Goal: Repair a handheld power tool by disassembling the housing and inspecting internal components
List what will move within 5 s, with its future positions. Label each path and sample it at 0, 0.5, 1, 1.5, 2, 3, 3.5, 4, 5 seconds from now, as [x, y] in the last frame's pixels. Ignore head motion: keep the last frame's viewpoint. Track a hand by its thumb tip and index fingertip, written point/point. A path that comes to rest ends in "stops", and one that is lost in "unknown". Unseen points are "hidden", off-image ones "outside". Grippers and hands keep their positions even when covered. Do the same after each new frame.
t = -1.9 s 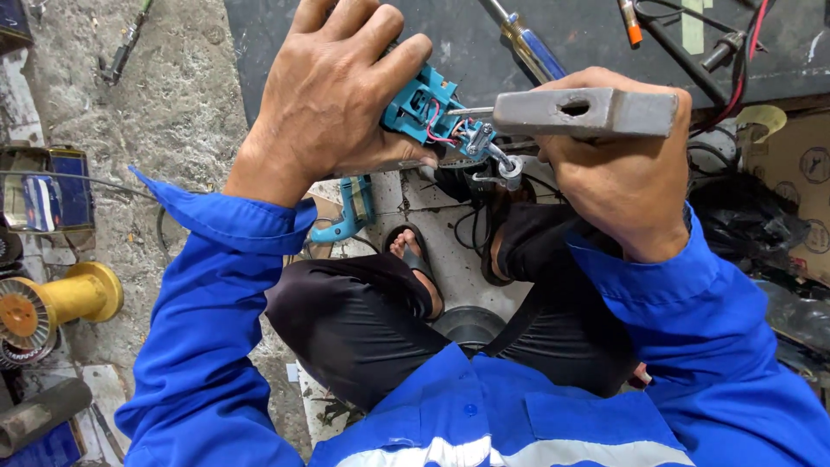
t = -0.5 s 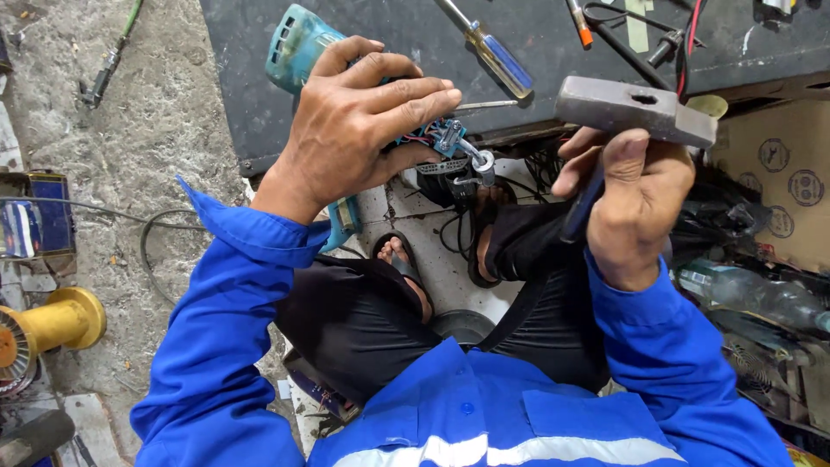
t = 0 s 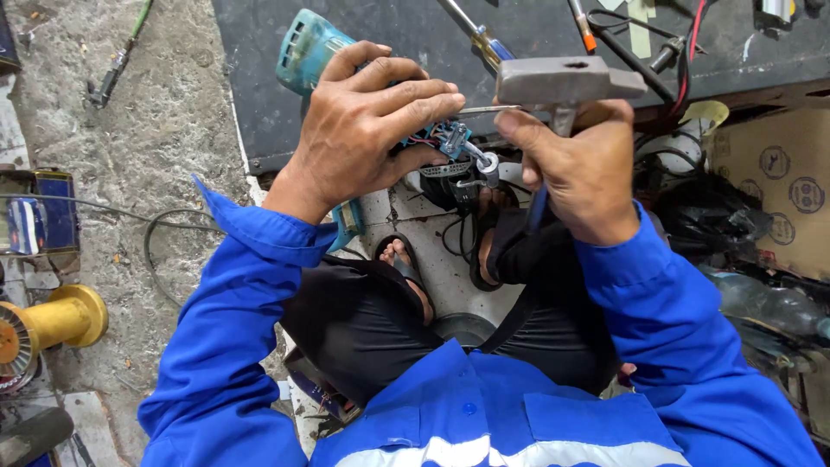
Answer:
steel hammer: [568, 88] [641, 78] [580, 56] [587, 78] [566, 94] [543, 81] [537, 73] [535, 75] [716, 80]
thin metal rod: [482, 109] [521, 116] [496, 166] [457, 68] [459, 113] [451, 111] [449, 113] [449, 113] [481, 103]
left hand: [459, 154]/[461, 95] [428, 110]/[443, 39] [471, 122]/[486, 72] [410, 44]/[419, 33] [425, 159]/[410, 56] [422, 159]/[409, 61] [420, 161]/[405, 68] [439, 157]/[430, 89] [448, 150]/[451, 97]
right hand: [502, 111]/[505, 104] [542, 71]/[555, 50] [480, 110]/[530, 64] [502, 105]/[544, 96] [505, 107]/[521, 77] [503, 96]/[553, 127] [491, 91]/[514, 101] [490, 96]/[516, 107] [693, 109]/[621, 151]

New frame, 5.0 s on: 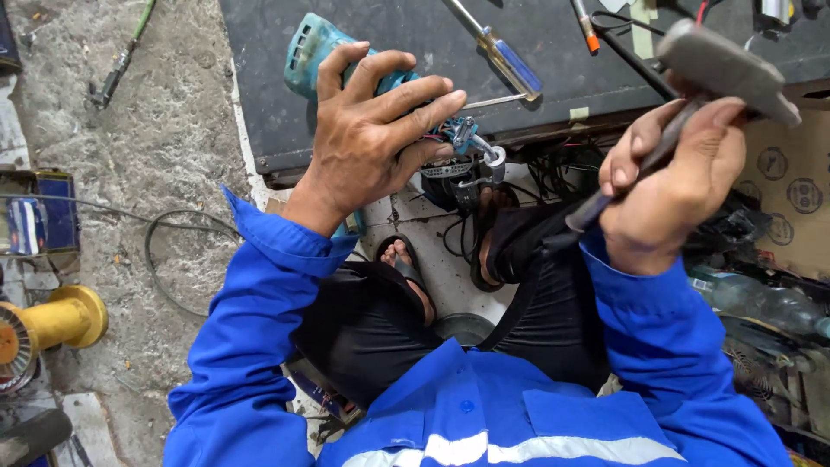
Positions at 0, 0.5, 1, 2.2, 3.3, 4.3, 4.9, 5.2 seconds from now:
teal power tool motor housing: [370, 87] [363, 80] [361, 74] [363, 76] [343, 74] [331, 65] [336, 77] [331, 77]
steel hammer: [720, 78] [659, 73] [672, 68] [738, 52] [684, 32] [607, 41] [529, 24] [508, 29]
thin metal rod: [490, 101] [481, 97] [480, 90] [479, 84] [460, 80] [445, 77] [438, 84] [429, 84]
left hand: [457, 147]/[461, 95] [454, 146]/[456, 94] [451, 134]/[460, 87] [448, 129]/[452, 81] [434, 122]/[431, 78] [429, 119]/[426, 78] [425, 124]/[400, 56] [426, 129]/[397, 60]
right hand: [698, 106]/[626, 148] [642, 102]/[603, 138] [650, 99]/[621, 122] [732, 96]/[676, 109] [679, 60]/[648, 85] [589, 80]/[582, 129] [474, 71]/[479, 74] [458, 60]/[470, 81]

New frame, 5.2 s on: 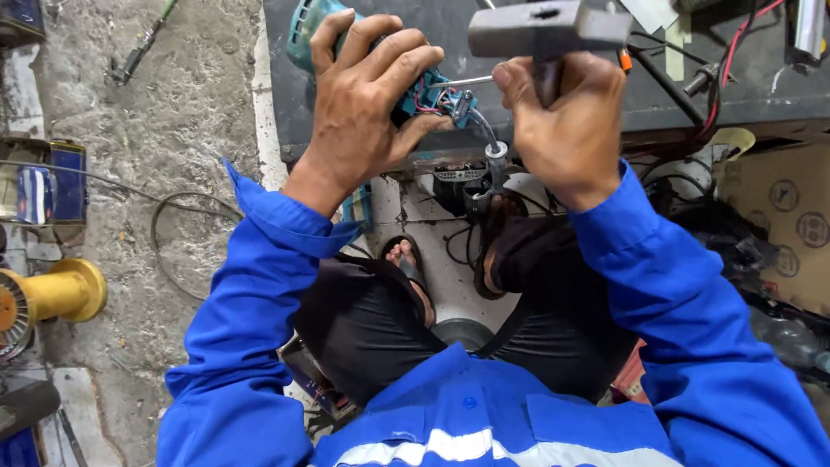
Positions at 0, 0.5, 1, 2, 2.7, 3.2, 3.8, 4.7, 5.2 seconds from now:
teal power tool motor housing: [373, 65] [369, 66] [367, 63] [362, 69] [365, 58] [366, 65] [371, 66] [376, 58] [369, 92]
steel hammer: [550, 34] [545, 27] [544, 16] [507, 89] [505, 104] [620, 43] [530, 43] [564, 75] [572, 88]
thin metal rod: [464, 82] [462, 79] [462, 76] [446, 93] [464, 82] [478, 73] [462, 78] [462, 78] [477, 104]
left hand: [460, 125]/[437, 55] [459, 125]/[435, 55] [459, 119]/[437, 53] [461, 128]/[435, 58] [462, 122]/[434, 51] [462, 123]/[431, 55] [461, 120]/[435, 53] [319, 14]/[282, 16] [380, 80]/[268, 36]
right hand: [497, 60]/[505, 82] [499, 50]/[501, 68] [491, 66]/[502, 61] [479, 101]/[482, 79] [473, 113]/[501, 118] [569, 56]/[597, 42] [498, 62]/[510, 59] [504, 82]/[498, 79] [511, 99]/[500, 108]

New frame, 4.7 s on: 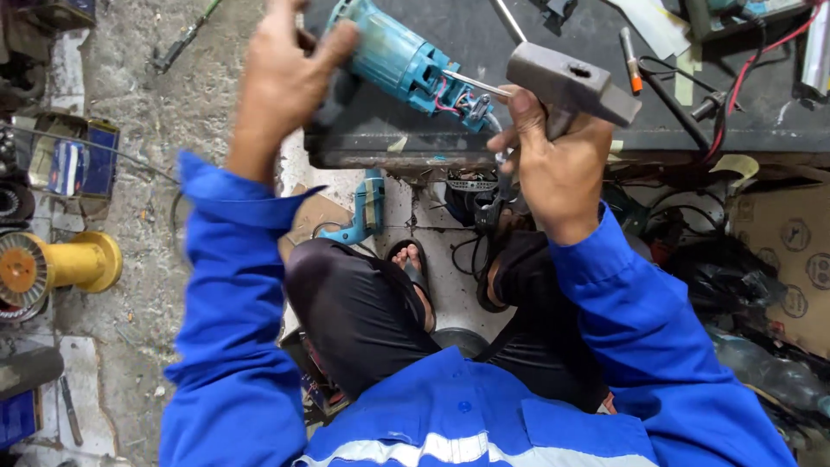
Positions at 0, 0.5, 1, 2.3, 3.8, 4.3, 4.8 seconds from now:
teal power tool motor housing: [399, 62] [390, 85] [463, 253] [417, 295] stops
steel hammer: [571, 88] [577, 100] [585, 139] [515, 210] [512, 211] [517, 210] [519, 209]
thin metal rod: [476, 84] [488, 110] [533, 160] hidden hidden hidden hidden
left hand: [352, 18]/[318, 18] [400, 75]/[306, 29] [506, 281]/[429, 214] [442, 321]/[399, 273] [441, 314]/[395, 262] [442, 326]/[393, 273] [444, 326]/[397, 272]
right hand: [514, 90]/[510, 88] [520, 107]/[510, 115] [548, 144]/[535, 154] [491, 216]/[489, 231] [488, 216]/[483, 235] [490, 216]/[491, 229] [492, 214]/[486, 227]

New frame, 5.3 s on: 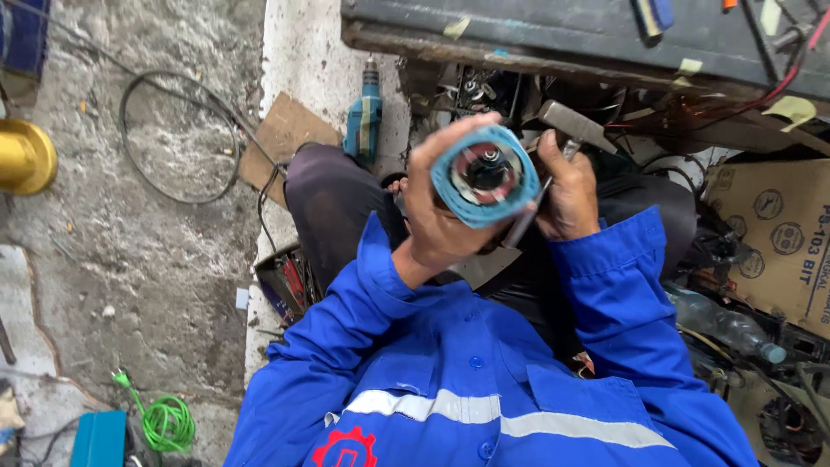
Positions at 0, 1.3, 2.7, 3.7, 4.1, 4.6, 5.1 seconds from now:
teal power tool motor housing: [485, 169] outside outside outside outside outside outside
steel hammer: [573, 130] [726, 60] outside outside outside outside outside
thin metal rod: hidden [621, 10] outside outside outside outside outside
left hand: [533, 206]/[464, 123] outside [568, 49]/outside [575, 45]/outside [590, 44]/outside [606, 34]/outside [597, 32]/outside
right hand: [543, 129]/[529, 146] [652, 40]/[659, 27] outside outside/[641, 17] outside/[639, 11] outside [818, 49]/[758, 63]

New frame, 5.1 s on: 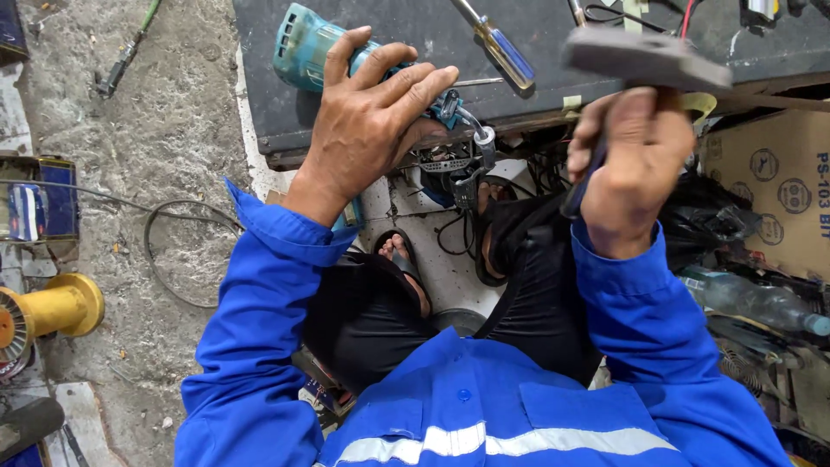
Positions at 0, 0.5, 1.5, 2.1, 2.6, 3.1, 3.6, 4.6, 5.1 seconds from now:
teal power tool motor housing: [357, 73] [358, 71] [349, 68] [348, 65] [353, 62] [350, 64] [342, 68] [337, 57] [322, 73]
steel hammer: [646, 65] [713, 66] [562, 83] [690, 49] [599, 91] [592, 102] [555, 81] [595, 61] [763, 102]
thin metal rod: [472, 82] [473, 80] [467, 74] [461, 77] [466, 72] [464, 76] [457, 79] [446, 68] [431, 73]
left hand: [451, 120]/[451, 65] [450, 114]/[452, 62] [447, 112]/[442, 59] [441, 110]/[440, 62] [449, 111]/[446, 56] [448, 111]/[446, 60] [446, 110]/[441, 61] [439, 104]/[432, 58] [425, 105]/[414, 61]
right hand: [632, 91]/[602, 103] [676, 102]/[633, 117] [578, 115]/[574, 124] [658, 101]/[639, 97] [566, 157]/[576, 141] [581, 167]/[554, 161] [563, 172]/[566, 156] [579, 133]/[571, 146] [675, 130]/[636, 135]

